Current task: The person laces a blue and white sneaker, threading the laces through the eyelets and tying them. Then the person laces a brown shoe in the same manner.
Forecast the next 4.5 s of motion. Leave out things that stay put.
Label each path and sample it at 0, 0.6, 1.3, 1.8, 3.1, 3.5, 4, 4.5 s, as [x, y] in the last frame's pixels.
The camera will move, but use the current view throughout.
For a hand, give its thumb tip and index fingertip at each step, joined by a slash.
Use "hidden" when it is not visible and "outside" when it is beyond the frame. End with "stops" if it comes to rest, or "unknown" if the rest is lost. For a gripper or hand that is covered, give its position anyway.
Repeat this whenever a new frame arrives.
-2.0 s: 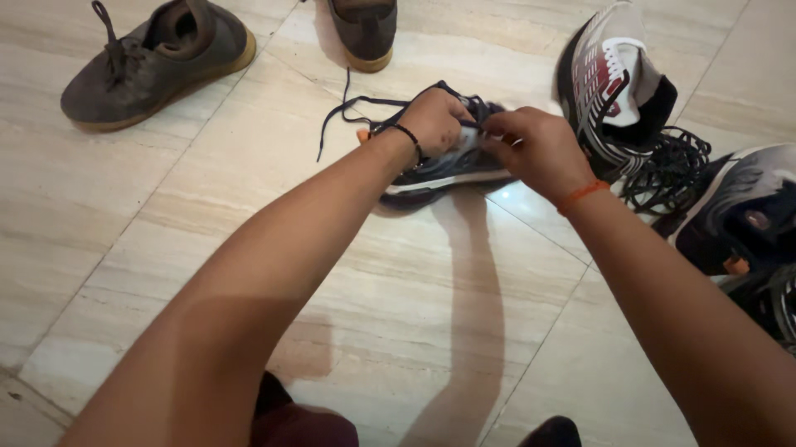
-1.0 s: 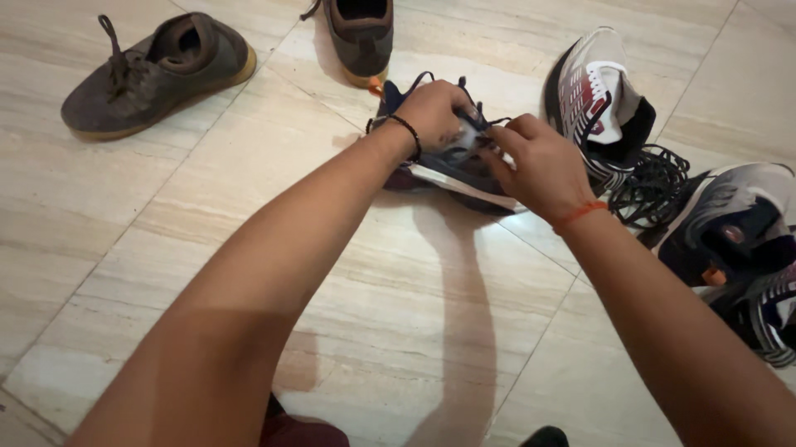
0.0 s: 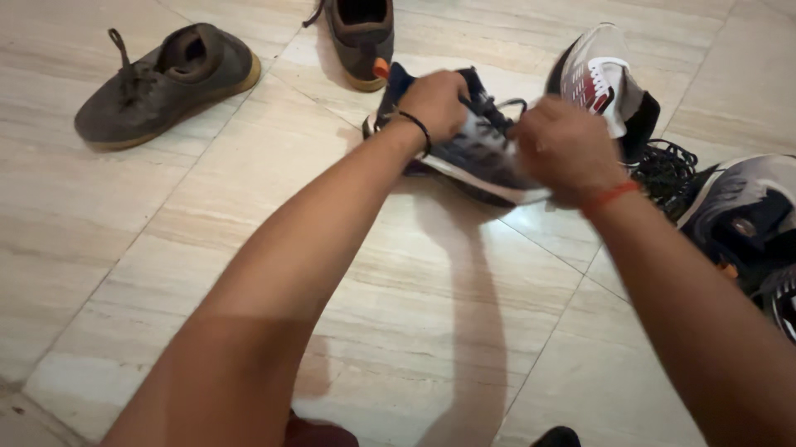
blue and white sneaker: [463, 143] [453, 143] [432, 128] [430, 166] [461, 168] [460, 169] [459, 173] [455, 167]
navy shoelace: [500, 117] [487, 107] [546, 114] [450, 133] [490, 180] [493, 176] [492, 195] [490, 190]
left hand: [454, 111]/[461, 100] [465, 111]/[468, 97] [421, 111]/[421, 99] [420, 158]/[402, 121] [443, 148]/[438, 147] [442, 146]/[437, 147] [442, 149]/[439, 149] [428, 143]/[425, 145]
right hand: [520, 138]/[523, 139] [490, 137]/[500, 132] [701, 54]/[691, 66] [476, 151]/[476, 123] [518, 156]/[521, 150] [519, 139]/[527, 140] [498, 145]/[489, 138] [524, 131]/[508, 116]

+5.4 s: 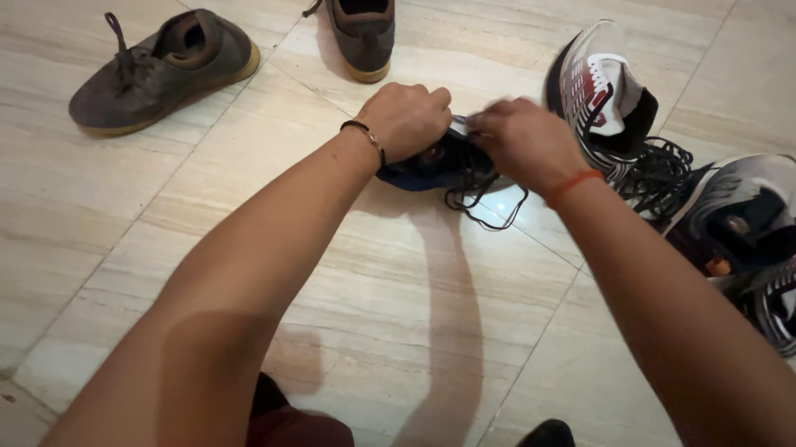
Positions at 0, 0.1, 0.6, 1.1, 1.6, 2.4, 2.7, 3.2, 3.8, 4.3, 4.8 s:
blue and white sneaker: [445, 159] [446, 158] [429, 164] [453, 165] [473, 152] [472, 172] [486, 151] [469, 162] [456, 166] [480, 158] [477, 161]
navy shoelace: [483, 189] [481, 187] [501, 163] [496, 189] [506, 180] [513, 177] [510, 173] [493, 184] [484, 193] [506, 181] [504, 184]
left hand: [433, 124]/[431, 123] [430, 126]/[428, 125] [405, 136]/[399, 131] [435, 137]/[436, 135] [449, 134]/[447, 133] [458, 142]/[457, 142] [456, 139]/[457, 134] [458, 143]/[454, 141] [456, 138]/[455, 138] [450, 147]/[450, 139] [467, 139]/[468, 135]
right hand: [485, 139]/[478, 128] [494, 138]/[493, 138] [597, 154]/[609, 146] [487, 146]/[487, 135] [527, 130]/[541, 136] [539, 138]/[542, 139] [561, 132]/[567, 123] [515, 137]/[522, 133] [495, 144]/[483, 134] [622, 125]/[625, 113] [528, 123]/[529, 113]

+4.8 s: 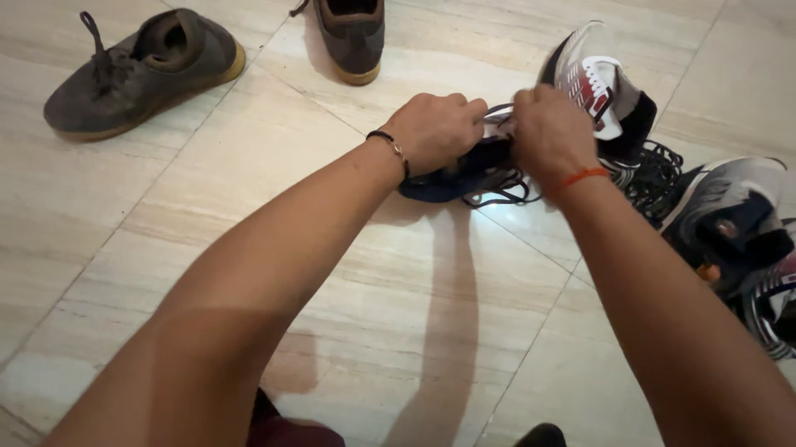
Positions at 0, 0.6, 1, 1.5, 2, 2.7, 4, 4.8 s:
blue and white sneaker: [473, 164] [431, 172] [439, 173] [437, 167] [431, 167] [436, 157] [455, 137] [450, 134]
navy shoelace: [500, 186] [480, 197] [486, 162] [505, 131] [457, 139] [448, 124] [520, 106] [516, 112]
left hand: [462, 142]/[463, 137] [431, 131]/[434, 110] [471, 165]/[482, 143] [462, 164]/[467, 160] [360, 17]/[320, 4] [426, 159]/[426, 150] [448, 116]/[445, 109] [455, 121]/[448, 111]
right hand: [524, 125]/[525, 115] [487, 171]/[499, 155] [532, 124]/[529, 137] [657, 32]/[649, 28] [526, 151]/[529, 141] [475, 135]/[472, 146] [636, 101]/[642, 111] [626, 99]/[636, 105]

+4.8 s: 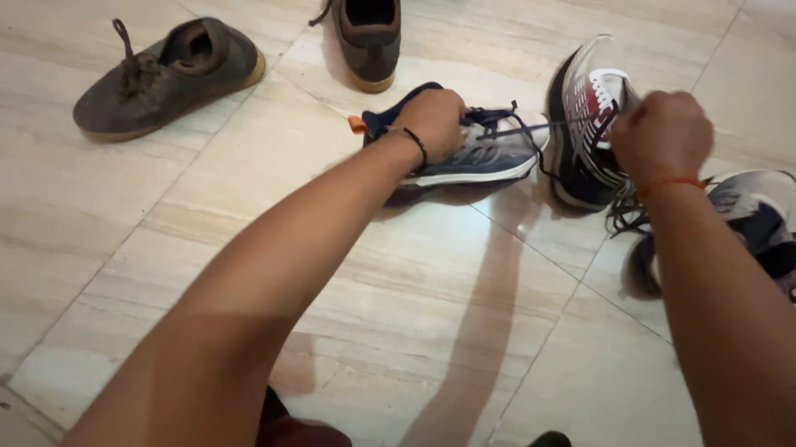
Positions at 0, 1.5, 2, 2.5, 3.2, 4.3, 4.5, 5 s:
blue and white sneaker: [458, 147] [447, 179] [441, 186] [438, 181] [475, 120] [474, 164] [482, 130] [462, 169]
navy shoelace: [522, 127] [484, 140] [449, 202] [419, 235] [459, 214] [462, 240] [471, 218] [460, 228]
left hand: [464, 134]/[457, 124] [434, 154]/[444, 117] [436, 158]/[440, 146] [428, 132]/[434, 131] [460, 104]/[463, 98] [476, 128]/[482, 125] [450, 108]/[463, 102] [471, 131]/[474, 130]
right hand: [630, 116]/[639, 122] [500, 167]/[503, 162] [485, 173]/[475, 170] [491, 188]/[496, 178] [514, 105]/[514, 100] [524, 138]/[529, 134] [571, 132]/[572, 138] [502, 151]/[504, 138]

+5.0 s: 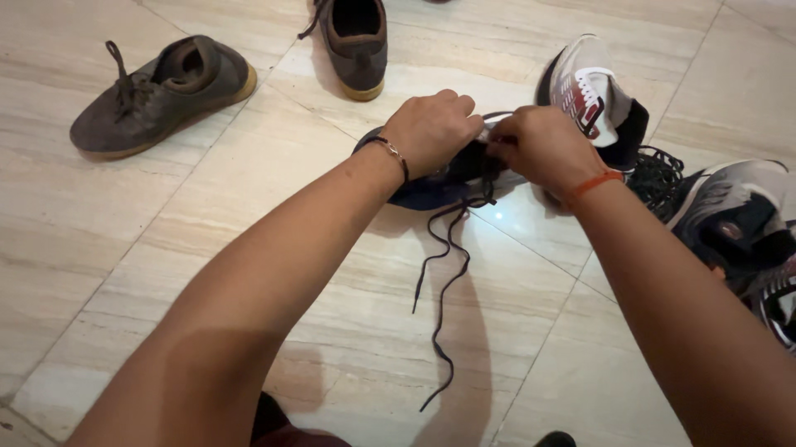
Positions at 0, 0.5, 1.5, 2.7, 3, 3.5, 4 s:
blue and white sneaker: [454, 171] [477, 153] [444, 147] [478, 150] [458, 166] [431, 177] [435, 183]
navy shoelace: [455, 230] [464, 227] [443, 233] [479, 201] [461, 216] [456, 217] [466, 231]
left hand: [462, 134]/[464, 132] [453, 136]/[464, 127] [423, 129]/[434, 124] [456, 127]/[462, 121] [453, 137]/[460, 131] [408, 148]/[424, 143] [413, 151]/[426, 138]
right hand: [493, 151]/[494, 139] [569, 127]/[566, 109] [522, 129]/[515, 103] [609, 123]/[615, 122] [509, 137]/[488, 128] [589, 143]/[580, 113] [452, 176]/[472, 185]

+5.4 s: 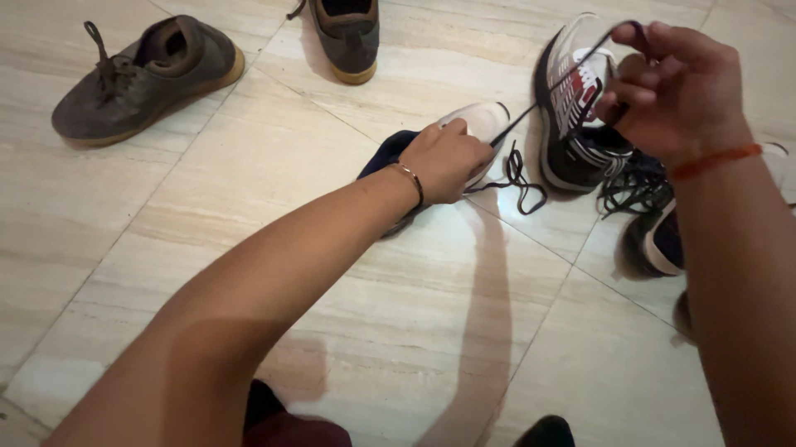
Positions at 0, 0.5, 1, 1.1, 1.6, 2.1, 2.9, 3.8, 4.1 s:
blue and white sneaker: [435, 168] [413, 155] [413, 173] [413, 173] [423, 166] [424, 170] [429, 181] [424, 175] [425, 175]
navy shoelace: [512, 143] [510, 120] [448, 135] [440, 142] [440, 142] [441, 153] [458, 161] [435, 124] [421, 121]
left hand: [461, 176]/[472, 177] [454, 158]/[469, 154] outside/[268, 8] [311, 66]/[279, 45] [402, 136]/[408, 134] [409, 129]/[413, 128] [431, 143]/[444, 134] [389, 19]/[392, 36] [364, 43]/[350, 31]
right hand: [659, 29]/[634, 48] [671, 29]/[654, 39] [582, 72]/[573, 74] [534, 117]/[548, 107] [461, 184]/[465, 180] [447, 154]/[460, 149] [469, 145]/[468, 152] [474, 180]/[466, 165] [471, 180]/[467, 173]

